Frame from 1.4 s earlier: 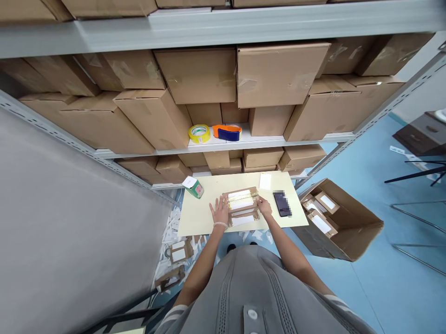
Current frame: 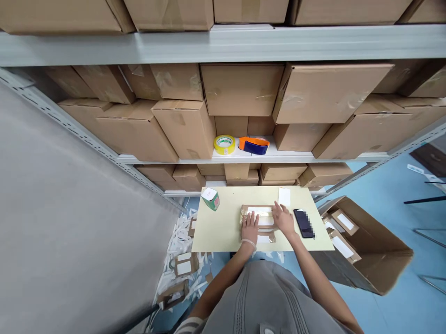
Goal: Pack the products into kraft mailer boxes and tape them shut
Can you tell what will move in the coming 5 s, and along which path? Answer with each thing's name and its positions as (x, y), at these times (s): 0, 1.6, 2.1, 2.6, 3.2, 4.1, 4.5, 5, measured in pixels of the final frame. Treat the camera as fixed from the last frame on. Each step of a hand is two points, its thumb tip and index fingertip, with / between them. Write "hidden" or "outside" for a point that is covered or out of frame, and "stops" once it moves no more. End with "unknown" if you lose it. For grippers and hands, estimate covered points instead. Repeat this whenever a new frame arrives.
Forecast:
kraft mailer box with white labels: (259, 223) (260, 226) (262, 226) (260, 228) (258, 232) (261, 231) (262, 230) (265, 224)
orange and blue tape dispenser: (254, 146) (272, 212) (270, 212) (263, 213) (253, 214) (252, 215) (256, 214) (305, 220)
left hand: (256, 228)/(260, 215) (255, 218)/(257, 212) (260, 207)/(260, 209) unknown
right hand: (274, 211)/(275, 202) (280, 200)/(287, 212) (281, 200)/(284, 214) (274, 204)/(274, 216) (263, 206)/(266, 216) (262, 205)/(264, 214) (264, 202)/(267, 210) (315, 208)/(320, 219)

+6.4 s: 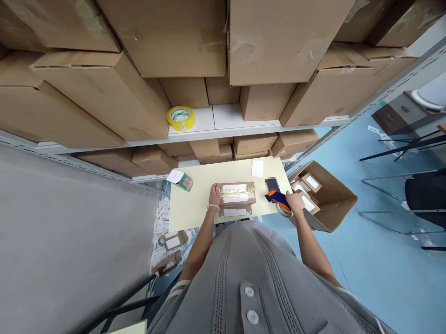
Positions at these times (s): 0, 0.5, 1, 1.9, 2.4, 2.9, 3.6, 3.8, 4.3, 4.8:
kraft mailer box with white labels: (236, 198) (236, 197) (235, 198) (235, 197) (235, 197) (235, 193) (232, 182) (231, 181) (233, 186) (232, 189)
orange and blue tape dispenser: (278, 199) (242, 130) (221, 120) stops
right hand: (287, 191)/(287, 199) (247, 136)/(249, 135) (221, 122)/(225, 117) unknown

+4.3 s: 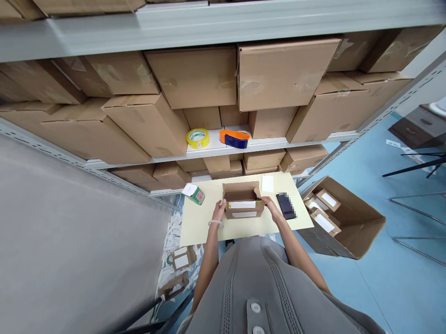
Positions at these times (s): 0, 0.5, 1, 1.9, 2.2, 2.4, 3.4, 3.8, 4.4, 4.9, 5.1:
kraft mailer box with white labels: (243, 199) (242, 203) (242, 207) (190, 310) outside outside hidden hidden outside outside outside
left hand: (224, 199)/(222, 201) (229, 204)/(223, 205) (232, 221)/(223, 208) outside outside outside unknown
right hand: (262, 198)/(261, 199) (257, 203)/(261, 204) (256, 206)/(259, 206) (201, 269)/(200, 263) (170, 327)/(175, 312) outside outside outside outside outside outside

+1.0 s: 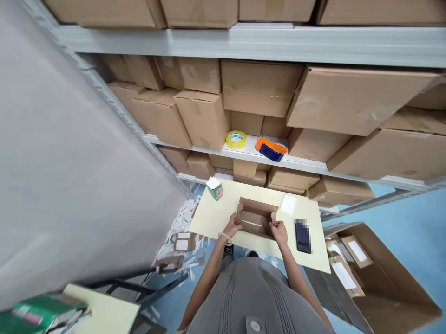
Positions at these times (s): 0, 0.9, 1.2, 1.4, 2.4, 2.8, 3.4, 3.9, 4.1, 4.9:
kraft mailer box with white labels: (256, 218) (184, 292) outside outside hidden outside outside outside outside outside
left hand: (243, 228)/(238, 213) outside outside outside unknown
right hand: (271, 223)/(274, 224) (203, 260)/(203, 255) (165, 298)/(171, 288) (124, 330)/(136, 321) outside outside outside outside outside outside

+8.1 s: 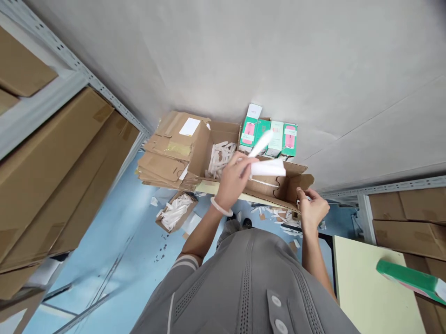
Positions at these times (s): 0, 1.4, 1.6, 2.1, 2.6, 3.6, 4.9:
kraft mailer box with white labels: (275, 184) (289, 187) (289, 184) (286, 188) (275, 179) (288, 182) outside
bunch of white paper filler strips: (263, 162) (286, 190) (284, 187) (276, 189) (268, 180) (290, 191) (400, 331)
white paper filler strip: hidden hidden hidden hidden (225, 141) (311, 162) hidden
left hand: (249, 165)/(258, 161) (236, 154)/(238, 150) (226, 144)/(224, 140) unknown
right hand: (301, 188)/(301, 192) (328, 198)/(321, 200) (327, 195)/(320, 197) (311, 199)/(311, 206) (304, 188)/(303, 193) (323, 194)/(315, 196) outside

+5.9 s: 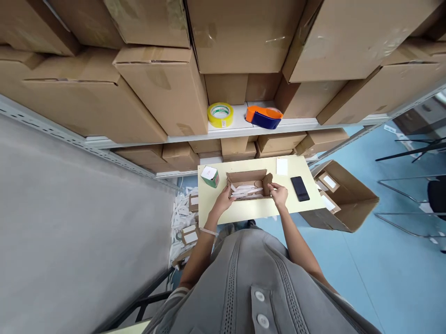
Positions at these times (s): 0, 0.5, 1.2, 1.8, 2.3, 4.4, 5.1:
green and pink product carton: (210, 176) (210, 176) (209, 175) (210, 171) (246, 173) (251, 189) (251, 189)
left hand: (235, 198)/(232, 183) (237, 193)/(230, 181) (220, 175)/(212, 166) (203, 173)/(186, 161) (236, 171)/(224, 164) unknown
right hand: (269, 184)/(268, 185) (268, 183)/(268, 184) (262, 192)/(264, 181) (255, 175)/(254, 167) (267, 172)/(260, 173) (268, 187)/(264, 186) (268, 189)/(266, 182)

